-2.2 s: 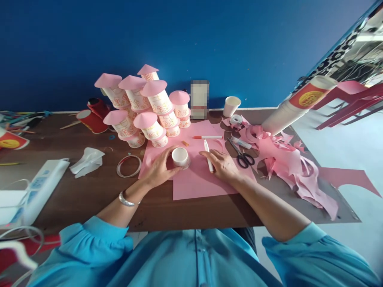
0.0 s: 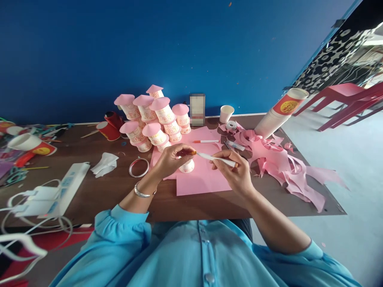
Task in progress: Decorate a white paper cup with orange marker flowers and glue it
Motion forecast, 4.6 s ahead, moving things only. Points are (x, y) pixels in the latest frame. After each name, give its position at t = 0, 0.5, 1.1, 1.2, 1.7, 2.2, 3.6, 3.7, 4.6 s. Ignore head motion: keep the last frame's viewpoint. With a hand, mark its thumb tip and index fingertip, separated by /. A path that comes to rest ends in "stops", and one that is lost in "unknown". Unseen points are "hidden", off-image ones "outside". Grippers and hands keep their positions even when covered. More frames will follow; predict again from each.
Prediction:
white-barrelled orange marker: (217, 159) (211, 164) (210, 156) stops
orange marker cap: (193, 152) (191, 166) (198, 153) stops
white and blue glue tube: (236, 145) (236, 145) (236, 145) (234, 145) (221, 143) (203, 166) (198, 170) (198, 169) (195, 162)
small translucent glue cap: hidden hidden hidden hidden (214, 140) (191, 167) (189, 168) (190, 168) (187, 159)
left hand: (194, 156)/(195, 153) (194, 168)/(195, 167) (183, 163)/(184, 152) (185, 164)/(180, 147) (189, 164)/(182, 145) (194, 171)/(196, 164) (197, 172)/(192, 170) (200, 172)/(193, 171) (197, 163)/(189, 165)
right hand: (215, 159)/(214, 160) (207, 167)/(208, 168) (211, 153)/(211, 156) (219, 147)/(217, 149) (222, 147)/(219, 141) (200, 168)/(200, 165) (207, 171)/(203, 169) (208, 168)/(202, 173) (203, 161)/(200, 170)

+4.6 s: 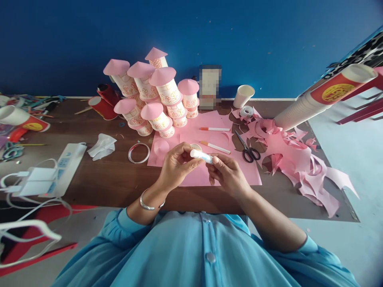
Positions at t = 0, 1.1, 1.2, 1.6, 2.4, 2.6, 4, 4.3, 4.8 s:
white and blue glue tube: (202, 156) (239, 145) (234, 146) (227, 143) (218, 139) (217, 141) (219, 144) (221, 142) (222, 143)
left hand: (206, 160)/(196, 160) (197, 164)/(190, 142) (195, 161)/(193, 145) (206, 162)/(202, 146) (200, 158)/(202, 145) (202, 158)/(203, 145) (201, 156)/(200, 145) (202, 156)/(199, 143) (202, 155)/(196, 141)
right hand: (213, 157)/(207, 165) (236, 146)/(239, 140) (230, 147)/(231, 141) (221, 145)/(221, 143) (211, 142)/(212, 140) (211, 142)/(212, 141) (211, 145)/(214, 145) (213, 142)/(218, 143) (214, 142)/(217, 143)

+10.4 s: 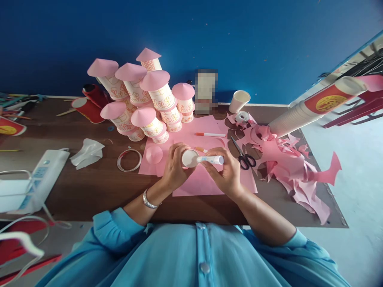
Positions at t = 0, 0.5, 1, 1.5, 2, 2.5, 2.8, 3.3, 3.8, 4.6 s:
white and blue glue tube: (211, 159) (215, 152) (215, 154) (223, 138) (216, 147) (270, 129) (279, 130) (270, 129) (250, 133) (211, 153)
left hand: (194, 160)/(190, 149) (195, 162)/(188, 146) (195, 161)/(191, 150) (203, 170)/(195, 154) (201, 168)/(192, 150) (200, 165)/(190, 150) (200, 165)/(191, 151) (199, 164)/(190, 151) (196, 163)/(188, 147) (193, 162)/(192, 150)
right hand: (203, 160)/(208, 158) (207, 154)/(210, 153) (207, 155)/(210, 153) (218, 136)/(237, 116) (212, 148)/(217, 133) (274, 121)/(288, 122) (279, 123)/(287, 126) (271, 122)/(276, 126) (252, 129)/(251, 126) (204, 154)/(207, 151)

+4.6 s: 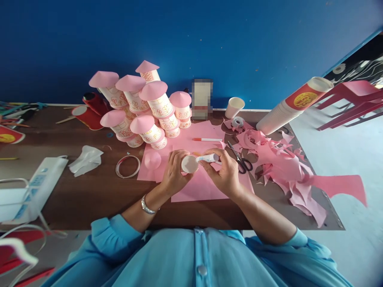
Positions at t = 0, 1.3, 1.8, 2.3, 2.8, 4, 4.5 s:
white and blue glue tube: (208, 158) (213, 153) (213, 161) (214, 157) (211, 164) (209, 170) (205, 172)
right hand: (202, 160)/(204, 157) (208, 155)/(211, 151) (206, 163)/(211, 157) (207, 159)/(212, 155) (203, 164)/(208, 159) (201, 170)/(206, 166) (198, 173)/(201, 169)

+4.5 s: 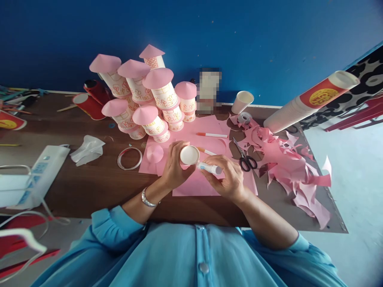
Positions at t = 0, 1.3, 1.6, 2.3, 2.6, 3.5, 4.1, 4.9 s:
small white paper cup: (190, 156) (192, 158) (193, 158) (195, 159) (197, 160) (200, 168) (203, 172) (203, 175)
white and blue glue tube: (210, 168) (209, 174) (204, 177) (200, 180) (202, 176) (226, 152) (214, 151) (204, 156)
small translucent glue cap: hidden hidden hidden hidden hidden (175, 156) (182, 155) (190, 154)
left hand: (194, 161)/(190, 145) (196, 161)/(194, 148) (196, 161)/(194, 148) (193, 161)/(196, 149) (197, 163)/(197, 150) (212, 184)/(203, 156) (207, 176)/(197, 150) (200, 160)/(195, 155)
right hand: (202, 168)/(206, 165) (200, 174)/(204, 168) (198, 176)/(200, 172) (194, 180)/(195, 175) (195, 175)/(197, 170) (226, 154)/(227, 148) (218, 151)/(216, 147) (216, 157)/(211, 162)

